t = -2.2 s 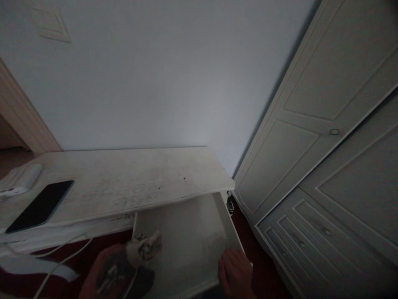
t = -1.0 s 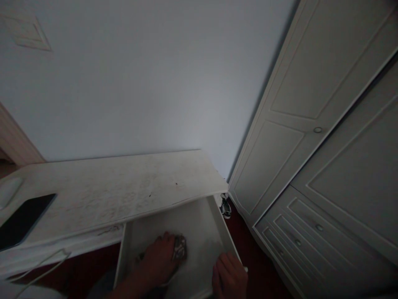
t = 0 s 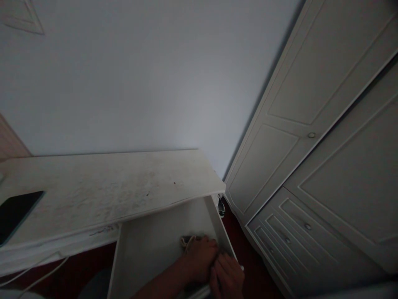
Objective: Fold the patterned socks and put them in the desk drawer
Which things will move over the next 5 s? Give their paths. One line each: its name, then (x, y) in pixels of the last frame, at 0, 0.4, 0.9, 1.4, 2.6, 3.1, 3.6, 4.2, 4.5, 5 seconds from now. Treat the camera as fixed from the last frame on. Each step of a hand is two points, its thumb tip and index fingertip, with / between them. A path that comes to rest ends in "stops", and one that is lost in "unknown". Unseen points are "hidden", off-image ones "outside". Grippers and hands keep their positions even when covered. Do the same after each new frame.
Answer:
brown and cream patterned cloth: (194, 248) (155, 266) (180, 220) (198, 240) (195, 233) (151, 259) (153, 255) (156, 250) (174, 223) (185, 269)
left hand: (215, 268)/(217, 257) (154, 284)/(174, 261) (177, 216)/(186, 207) (205, 258)/(210, 242) (208, 243)/(208, 229) (147, 268)/(164, 242) unknown
right hand: (217, 264)/(211, 262) (217, 264)/(211, 264) (216, 264)/(212, 267) (216, 264)/(212, 267) (215, 264)/(213, 272) (215, 263)/(212, 271) (216, 264)/(212, 269) (216, 264)/(212, 269) (216, 263)/(212, 268) (216, 265)/(211, 264)

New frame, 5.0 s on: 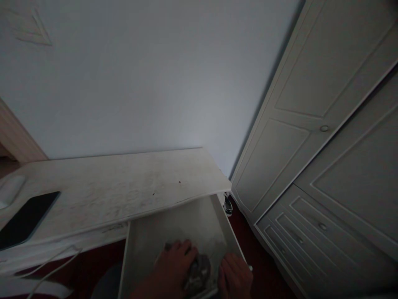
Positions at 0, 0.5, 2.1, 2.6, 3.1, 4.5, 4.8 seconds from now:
brown and cream patterned cloth: (193, 269) (130, 263) hidden hidden (229, 284) (236, 249) (203, 221)
left hand: (185, 285)/(196, 257) (134, 265)/(126, 251) unknown
right hand: (223, 266)/(219, 265) (223, 266)/(218, 266) (223, 265)/(220, 269) (234, 256)/(234, 251) (261, 254)/(244, 239) (240, 254)/(242, 243) (249, 255)/(243, 243)

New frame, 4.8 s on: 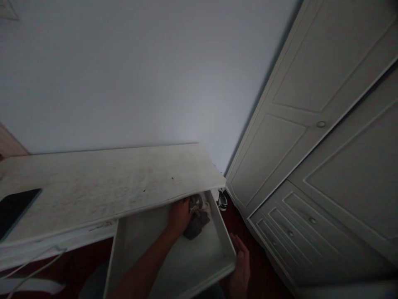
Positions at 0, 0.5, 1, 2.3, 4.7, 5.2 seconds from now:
brown and cream patterned cloth: (197, 216) (211, 250) (153, 256) (171, 240) (182, 230) (182, 231)
left hand: (190, 212)/(193, 199) (212, 253)/(213, 240) (152, 256)/(166, 246) (162, 285)/(171, 252) unknown
right hand: (241, 249)/(236, 238) (242, 251)/(236, 238) (242, 250)/(234, 240) (169, 261)/(159, 240) (177, 250)/(170, 218) (178, 255)/(171, 219)

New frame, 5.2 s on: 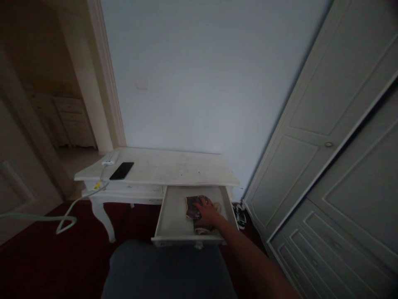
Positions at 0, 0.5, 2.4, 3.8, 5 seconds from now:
brown and cream patterned cloth: (200, 213) (195, 202) (205, 210) (212, 208) (161, 198)
right hand: (196, 229)/(194, 204) (188, 202)/(190, 189) (207, 222)/(201, 206) (209, 208)/(209, 203) (153, 207)/(156, 199)

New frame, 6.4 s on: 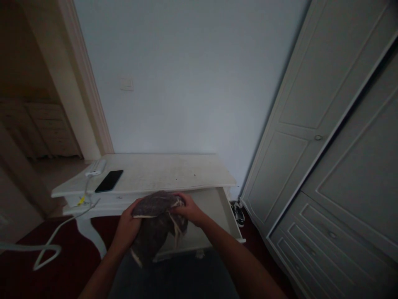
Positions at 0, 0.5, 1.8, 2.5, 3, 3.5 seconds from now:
brown and cream patterned cloth: (155, 221) (190, 214) (181, 209) (187, 224) (182, 224) (169, 202)
left hand: (146, 208)/(149, 198) (164, 194)/(164, 196) (177, 193)/(176, 195) (181, 212)/(184, 209) (160, 206)/(160, 204) (147, 200)/(149, 195)

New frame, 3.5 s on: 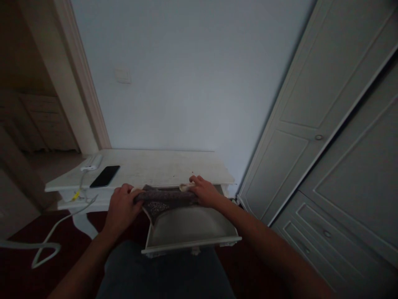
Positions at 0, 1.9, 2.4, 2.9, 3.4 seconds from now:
brown and cream patterned cloth: (165, 200) (158, 208) (189, 240) (192, 244) (216, 242)
left hand: (142, 198)/(144, 192) (152, 247)/(146, 241) (150, 250)/(140, 233) (155, 201)/(155, 201) (157, 199)/(157, 201)
right hand: (189, 203)/(190, 194) (138, 209)/(146, 198) (176, 260)/(170, 244) (174, 267)/(171, 246) (209, 268)/(198, 250)

